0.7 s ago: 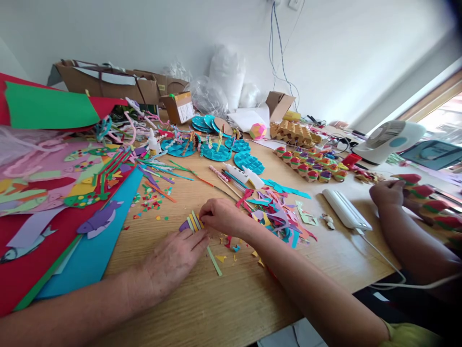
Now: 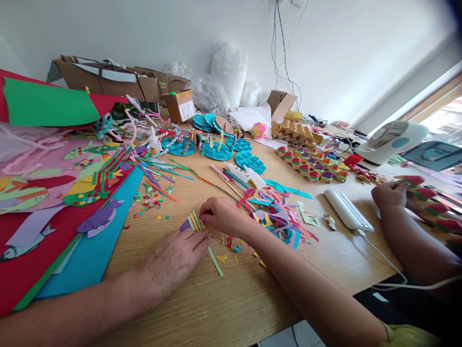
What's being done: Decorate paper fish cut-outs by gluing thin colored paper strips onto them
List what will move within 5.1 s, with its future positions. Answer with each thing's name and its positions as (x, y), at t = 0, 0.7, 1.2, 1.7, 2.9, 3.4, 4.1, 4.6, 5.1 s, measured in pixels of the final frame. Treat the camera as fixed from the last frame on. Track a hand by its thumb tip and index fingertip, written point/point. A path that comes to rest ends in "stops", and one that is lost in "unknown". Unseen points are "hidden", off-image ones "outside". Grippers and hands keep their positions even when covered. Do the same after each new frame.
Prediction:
left hand: (194, 245)/(210, 240) (194, 245)/(210, 241) (192, 248)/(211, 243) (187, 211)/(198, 218) (190, 216)/(200, 223) (190, 217)/(199, 222) (190, 217)/(201, 224) (191, 214)/(202, 221) (191, 213)/(200, 222)
right hand: (205, 217)/(199, 219) (204, 216)/(199, 220) (209, 217)/(204, 220) (212, 232)/(207, 237) (212, 231)/(203, 231) (211, 231)/(205, 233) stops

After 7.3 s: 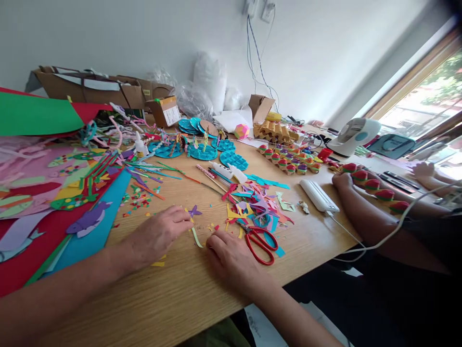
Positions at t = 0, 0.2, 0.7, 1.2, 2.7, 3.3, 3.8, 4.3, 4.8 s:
light green paper strip: (196, 237) (196, 237) (193, 231) (192, 227) (197, 210) (204, 210) (199, 204) (196, 207) (192, 211)
left hand: (178, 228)/(195, 230) (171, 219)/(188, 222) (179, 226)/(191, 225) (179, 227)/(190, 227) (198, 203)/(195, 206) (200, 202)/(198, 202) (194, 191)/(197, 194) (198, 205)/(193, 208) (190, 206)/(189, 209)
right hand: (210, 249)/(210, 254) (211, 247)/(210, 252) (215, 244)/(213, 249) (216, 235)/(216, 244) (216, 223)/(213, 232) (215, 220)/(207, 214) (210, 219)/(205, 226) (203, 221)/(200, 224) (199, 228)/(199, 229)

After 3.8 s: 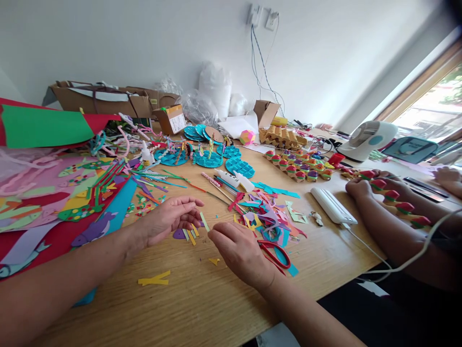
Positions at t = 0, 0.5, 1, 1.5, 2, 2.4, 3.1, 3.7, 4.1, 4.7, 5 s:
light green paper strip: (205, 223) (202, 224) (198, 227) stops
left hand: (199, 204)/(203, 206) (203, 217)/(198, 220) (196, 217)/(194, 220) (194, 217)/(194, 220) stops
right hand: (216, 235)/(210, 241) (209, 235)/(206, 238) (205, 241)/(205, 242) (204, 241)/(203, 241) (204, 240)/(202, 241) (204, 240)/(202, 242) (204, 240)/(203, 243) (203, 240)/(203, 243) (204, 240)/(202, 243) (204, 240)/(202, 244) (202, 245)/(203, 249)

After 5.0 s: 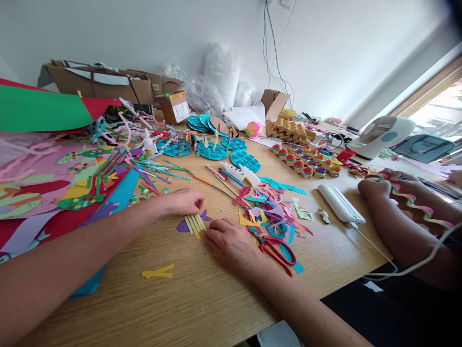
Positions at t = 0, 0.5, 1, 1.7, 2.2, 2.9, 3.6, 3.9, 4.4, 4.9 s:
light green paper strip: (202, 224) (207, 232) (202, 225) (201, 224) (204, 226) (202, 230) stops
yellow paper strip: (157, 275) (157, 275) (157, 275) (157, 275) (157, 275) (157, 275) (160, 276) (163, 271) (169, 263) (175, 254)
yellow paper strip: (164, 269) (164, 269) (164, 269) (164, 269) (164, 269) (164, 269) (160, 266) (160, 267) (156, 261) (155, 264)
left hand: (195, 212)/(198, 213) (194, 218)/(202, 222) (197, 250)/(211, 245) (198, 251)/(210, 247) (197, 255)/(213, 248) (149, 260)/(154, 267) (142, 272)/(145, 277) (142, 271)/(144, 278) (142, 263)/(141, 275) (160, 259)/(160, 266)
right hand: (206, 240)/(207, 243) (220, 219)/(209, 219) (206, 218)/(199, 221) (202, 212)/(198, 215) (206, 204)/(200, 207) (201, 262)/(198, 267) (171, 276)/(176, 275) (170, 278)/(175, 278) (174, 269)/(175, 274) (188, 255)/(176, 250)

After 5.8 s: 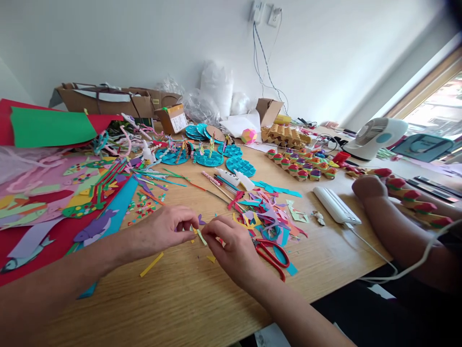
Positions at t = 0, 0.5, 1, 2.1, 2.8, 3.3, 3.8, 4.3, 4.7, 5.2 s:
yellow paper strip: (198, 230) (205, 220) (200, 229) (200, 219) (197, 223) stops
left hand: (195, 231)/(197, 233) (205, 231)/(199, 240) (203, 220)/(199, 226) (196, 212)/(194, 216) (195, 215)/(194, 217) stops
right hand: (205, 233)/(202, 242) (200, 225)/(207, 228) (198, 235)/(200, 234) (205, 227)/(203, 230) (201, 230)/(201, 234) (203, 232)/(202, 236) (202, 231)/(202, 236) (202, 231)/(202, 236) (201, 231)/(201, 236) (207, 226)/(201, 228)

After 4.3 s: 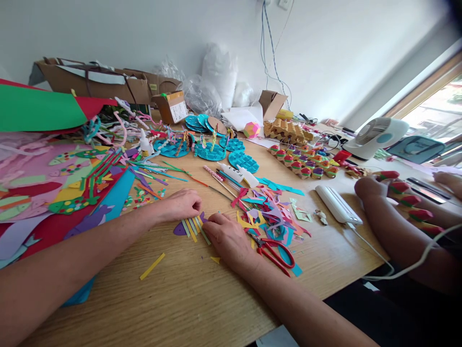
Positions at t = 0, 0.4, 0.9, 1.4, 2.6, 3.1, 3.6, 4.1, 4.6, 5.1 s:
yellow paper strip: (199, 221) (199, 220) (201, 224) (201, 222) (201, 223) (203, 222) (202, 216) (213, 204) (207, 208) (199, 217)
left hand: (194, 213)/(196, 215) (195, 212)/(197, 214) (194, 212)/(197, 216) (194, 212)/(197, 218) (196, 212)/(198, 216) (189, 205)/(196, 212) (190, 208)/(200, 211) (200, 208)/(204, 204) (200, 205)/(201, 209) (197, 207)/(197, 213)
right hand: (205, 230)/(204, 235) (205, 230)/(204, 235) (211, 225)/(204, 226) (205, 221)/(199, 222) (205, 221)/(198, 225) (207, 217)/(200, 220) (208, 219)/(203, 218) (209, 209)/(212, 207) (211, 210)/(212, 207) (207, 219)/(200, 221)

